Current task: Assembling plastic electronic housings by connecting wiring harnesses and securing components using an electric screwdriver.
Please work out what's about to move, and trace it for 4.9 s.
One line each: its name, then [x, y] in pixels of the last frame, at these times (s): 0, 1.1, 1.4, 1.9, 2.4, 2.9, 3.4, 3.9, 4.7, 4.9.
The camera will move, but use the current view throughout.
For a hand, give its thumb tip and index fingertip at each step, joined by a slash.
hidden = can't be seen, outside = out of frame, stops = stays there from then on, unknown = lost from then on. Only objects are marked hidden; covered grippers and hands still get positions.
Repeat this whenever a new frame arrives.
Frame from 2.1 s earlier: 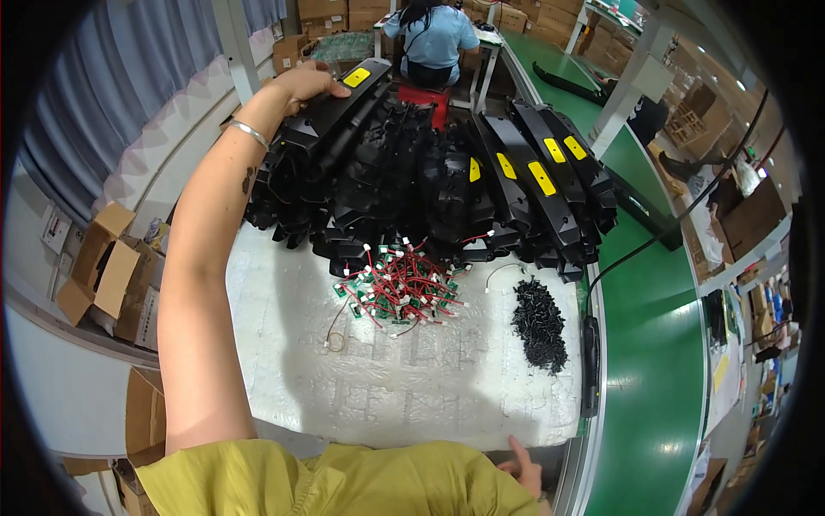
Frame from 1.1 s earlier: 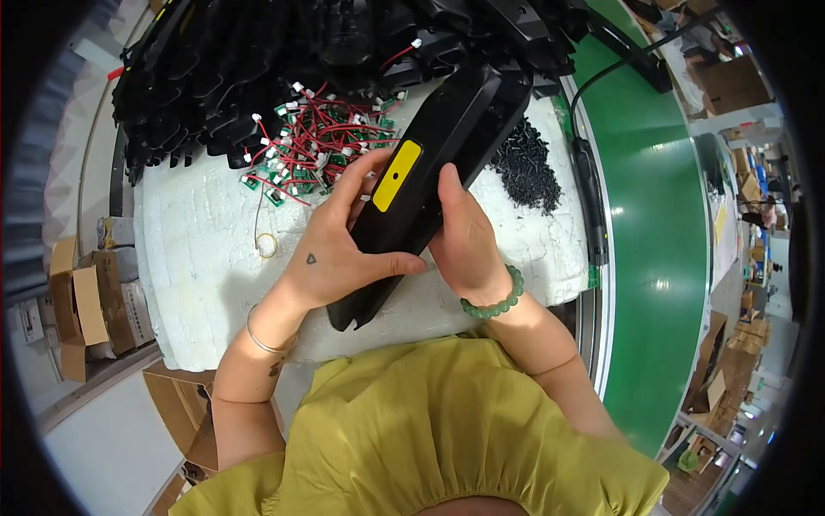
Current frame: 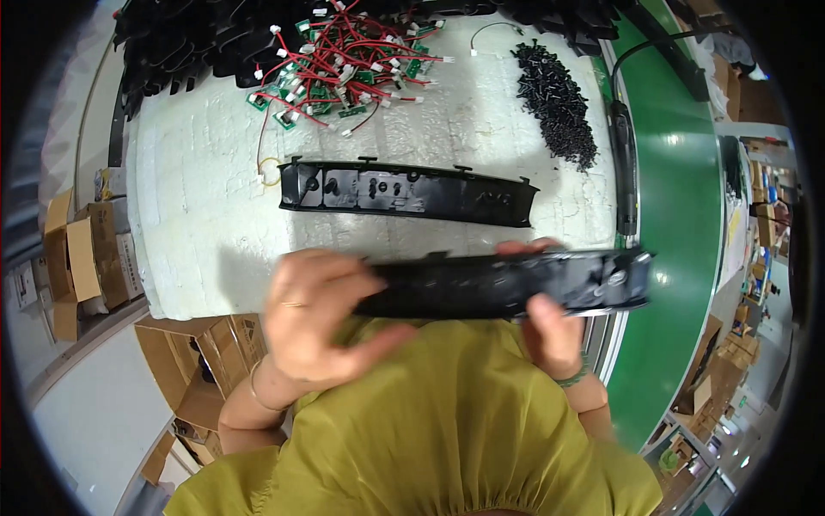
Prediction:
long black plastic housing: [407, 193] [350, 146] [352, 137] [347, 121] stops
long black plastic housing: [496, 285] [391, 205] [383, 199] [406, 174] stops
long black plastic housing: hidden hidden hidden hidden hidden outside outside [417, 256] [423, 213] [421, 214]
long black plastic housing: hidden hidden hidden hidden hidden hidden hidden hidden outside [496, 108]
tan rubber band: [269, 172] [269, 172] [267, 176] [264, 182] [147, 151] stops
left hand: [400, 321]/[390, 272] [412, 221]/[403, 166] [270, 168]/[268, 150] [257, 172]/[256, 163] [125, 144]/[118, 135] outside [454, 157]/[444, 100] [402, 295]/[403, 236] [399, 254]/[393, 161] [376, 237]/[375, 159]
right hand: [533, 296]/[526, 233] [441, 126]/[425, 103] [435, 148]/[423, 117] [300, 121]/[280, 113] [302, 117]/[308, 114] [301, 92]/[298, 88] [381, 5]/outside [402, 123]/[374, 99] outside [495, 173]/[479, 163]

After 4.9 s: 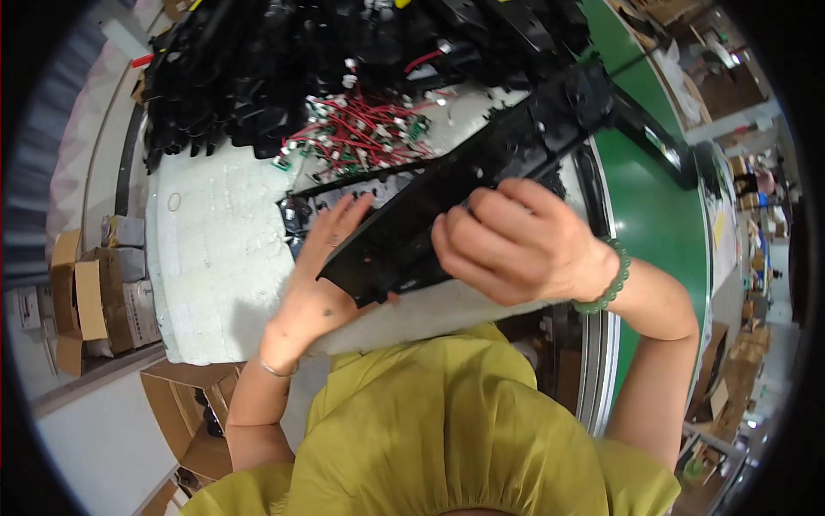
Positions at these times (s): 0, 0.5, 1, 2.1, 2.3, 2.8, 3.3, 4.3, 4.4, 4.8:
long black plastic housing: [470, 181] [440, 220] [402, 336] [417, 323] stops
left hand: [383, 292]/[380, 227] [397, 285]/[403, 225] [405, 403]/[412, 382] [475, 146]/[476, 146] [483, 126]/[484, 127] [385, 187]/[394, 166] [357, 212]/[361, 194] [469, 133]/[474, 127] stops
right hand: [473, 232]/[459, 226] [461, 307]/[452, 306] [477, 335]/[464, 314] [580, 166]/[590, 145] [606, 189]/[618, 172] [586, 191]/[601, 173] [583, 191]/[600, 172] stops

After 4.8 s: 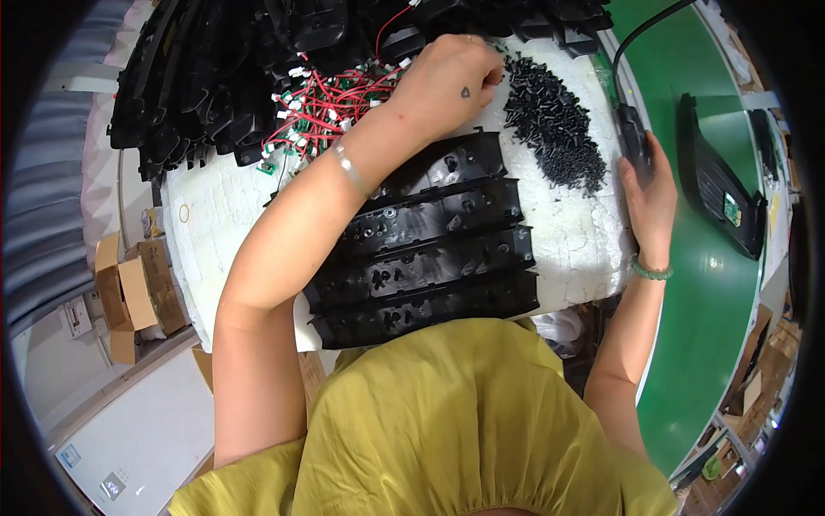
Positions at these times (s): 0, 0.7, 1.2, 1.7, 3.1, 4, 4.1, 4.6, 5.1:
black electric screwdriver: [637, 157] [637, 157] [637, 157] [637, 157] [637, 157] [637, 157] [637, 157] [637, 157] [642, 176]
left hand: [478, 84]/[482, 76] [364, 238]/[361, 227] [428, 155]/[434, 141] [504, 80]/[499, 70] [386, 282]/[384, 272] [462, 143]/[461, 126] [401, 261]/[401, 247] [391, 323]/[386, 321] [404, 314]/[402, 307]

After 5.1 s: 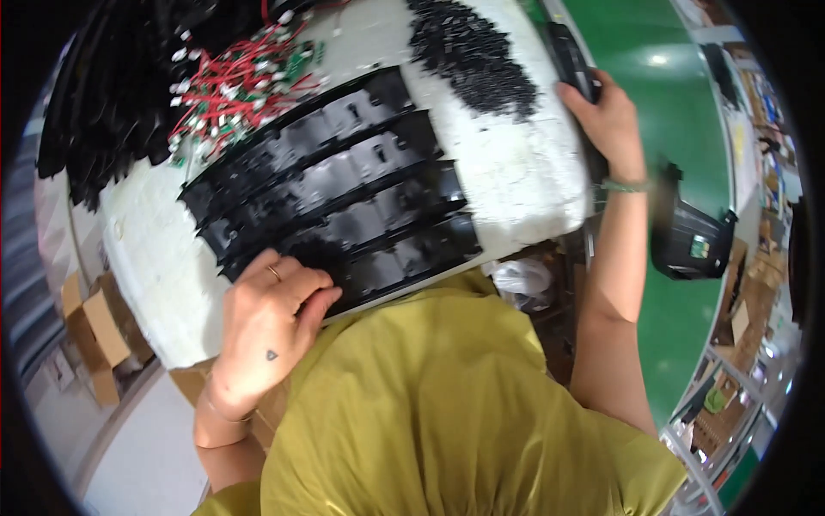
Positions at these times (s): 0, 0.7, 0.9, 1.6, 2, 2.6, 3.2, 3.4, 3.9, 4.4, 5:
black electric screwdriver: [583, 97] [705, 193] [701, 196] [664, 125] [678, 158] [689, 241] [688, 292] [678, 304] [600, 351] [631, 279] [667, 323]
small green circuit board with red wire: hidden hidden hidden hidden hidden hidden hidden hidden hidden [186, 150] [68, 117]
left hand: [333, 287]/[328, 279] [517, 241]/[519, 177] [498, 261]/[507, 209] [466, 214]/[470, 193] [471, 159]/[480, 146] [496, 170]/[487, 154] [478, 187]/[469, 164] [470, 193]/[462, 172] [433, 223]/[431, 192] [181, 167]/[180, 151] [82, 107]/[65, 90]
right hand: [563, 87]/[589, 76] [704, 187]/[720, 135] [698, 195]/[722, 147] [626, 127]/[652, 85] [683, 182]/[713, 113] [747, 319]/[790, 267] unknown

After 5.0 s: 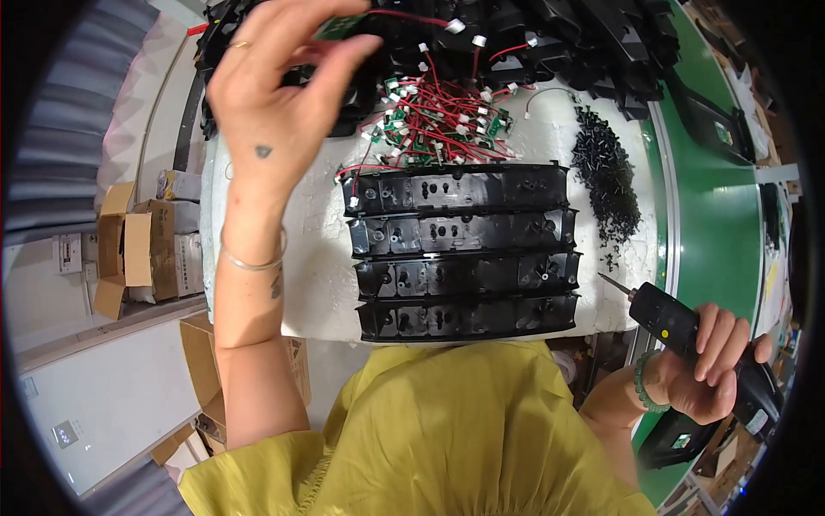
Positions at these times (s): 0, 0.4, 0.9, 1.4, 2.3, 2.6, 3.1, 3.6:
black electric screwdriver: [703, 346] [671, 351] [558, 404] [520, 403] [495, 412] [616, 381] [691, 281] [697, 335]
small green circuit board with red wire: [340, 26] [406, 269] [463, 314] [461, 310] [461, 311] [456, 313] [457, 314] [451, 319]
left hand: [352, 31]/[355, 0] [385, 274]/[383, 260] [451, 325]/[455, 316] [444, 325]/[452, 316] [445, 330]/[456, 317] [443, 327]/[452, 315] [455, 319]/[458, 306] [590, 263]/[597, 240]
right hand: [728, 380]/[759, 348] [705, 414]/[736, 387] [550, 466]/[601, 448] [510, 454]/[552, 443] [462, 428]/[476, 420] [617, 428]/[660, 405] [688, 258]/[712, 235] [715, 356]/[755, 328]

